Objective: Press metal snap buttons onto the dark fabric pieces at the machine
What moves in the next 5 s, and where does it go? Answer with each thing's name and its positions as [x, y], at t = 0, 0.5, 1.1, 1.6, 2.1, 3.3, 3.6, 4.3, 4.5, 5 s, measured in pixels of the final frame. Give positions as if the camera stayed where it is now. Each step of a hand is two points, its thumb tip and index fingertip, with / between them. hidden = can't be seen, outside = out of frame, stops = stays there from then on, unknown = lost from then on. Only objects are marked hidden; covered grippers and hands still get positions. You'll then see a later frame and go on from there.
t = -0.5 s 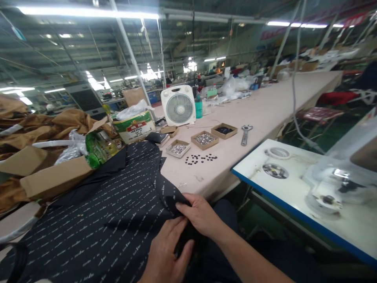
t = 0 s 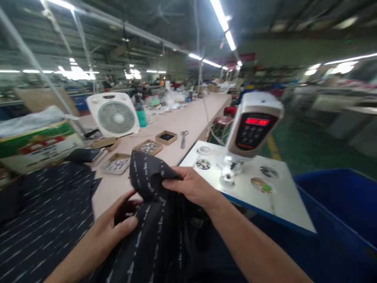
dark printed fabric piece: [153, 224] [202, 200] [206, 217] [214, 224] [234, 221] [209, 236] [191, 228] [184, 213] [183, 216] [178, 218]
left hand: [132, 216]/[133, 191] [176, 190]/[175, 188] [180, 182]/[172, 172] [209, 202]/[202, 150] [202, 189]/[207, 177] [204, 208]/[204, 208] [198, 215]/[195, 215] [180, 234]/[181, 230] [182, 229]/[183, 223] [179, 223]/[184, 216]
right hand: [159, 186]/[151, 179] [207, 213]/[196, 194] [212, 190]/[212, 190] [210, 186]/[208, 185] [209, 199]/[202, 180] [207, 201]/[202, 194] [200, 205]/[194, 194] [153, 172]/[153, 173] [146, 169]/[147, 171] [146, 170]/[146, 172]

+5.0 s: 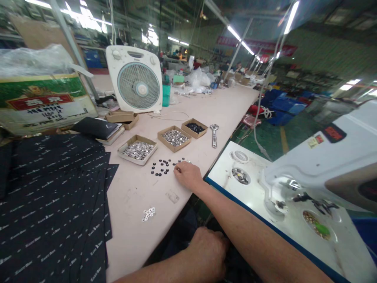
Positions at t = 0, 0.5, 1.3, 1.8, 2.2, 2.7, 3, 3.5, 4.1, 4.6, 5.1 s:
dark printed fabric piece: [234, 267] [236, 270] outside outside outside outside outside outside outside outside outside
black metal snap button: hidden [182, 172] outside outside outside outside outside hidden hidden hidden hidden
left hand: [226, 266]/[231, 254] [222, 262]/[222, 255] outside outside outside outside outside outside outside outside outside
right hand: [177, 170]/[175, 172] [182, 175]/[182, 177] outside/[272, 282] outside outside outside outside outside outside outside outside

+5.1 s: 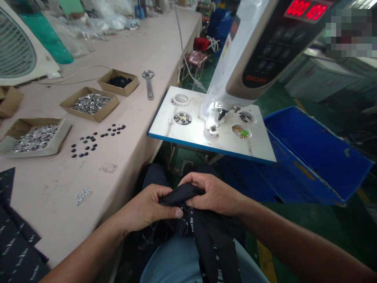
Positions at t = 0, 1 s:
dark printed fabric piece: [199, 228] [188, 192]
left hand: [183, 214]/[179, 211] [179, 202]/[178, 196]
right hand: [188, 204]/[180, 190] [184, 185]/[181, 180]

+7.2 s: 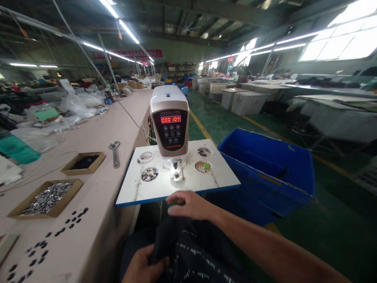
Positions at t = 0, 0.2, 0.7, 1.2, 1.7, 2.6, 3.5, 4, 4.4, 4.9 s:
dark printed fabric piece: [188, 248] [198, 251] [196, 228] [187, 215] [188, 205] [180, 196] [177, 194] [177, 196] stops
left hand: [174, 254]/[169, 258] [179, 235]/[174, 238] [180, 207]/[176, 208] [179, 190]/[177, 193] [178, 182]/[176, 185] [176, 173]/[175, 175] [172, 174]/[170, 174] stops
right hand: [171, 210]/[167, 200] [182, 237]/[169, 212] [192, 210]/[189, 206] [182, 185]/[182, 188] [180, 179]/[183, 183] [178, 171]/[179, 173] [179, 169]/[178, 168] stops

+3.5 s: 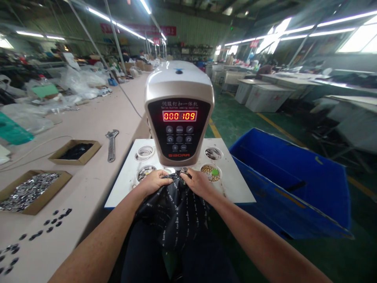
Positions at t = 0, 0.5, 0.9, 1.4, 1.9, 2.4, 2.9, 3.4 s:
dark printed fabric piece: [176, 206] [176, 208] [176, 208] [177, 209] [177, 209] [181, 227] outside outside
left hand: [173, 181]/[170, 179] [172, 182]/[170, 179] [172, 182]/[170, 179] [172, 182]/[169, 179] [173, 182]/[170, 179] [176, 194]/[176, 192] [178, 259]/[177, 244] outside/[174, 266]
right hand: [182, 175]/[181, 172] [182, 175]/[180, 172] [182, 175]/[179, 172] [182, 175]/[179, 172] [182, 175]/[179, 172] [186, 183]/[180, 181] [182, 224]/[175, 221] [177, 249]/[169, 243]

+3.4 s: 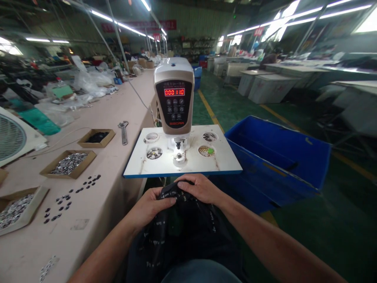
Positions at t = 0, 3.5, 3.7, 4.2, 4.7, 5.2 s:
dark printed fabric piece: hidden hidden hidden hidden [129, 230] [141, 214]

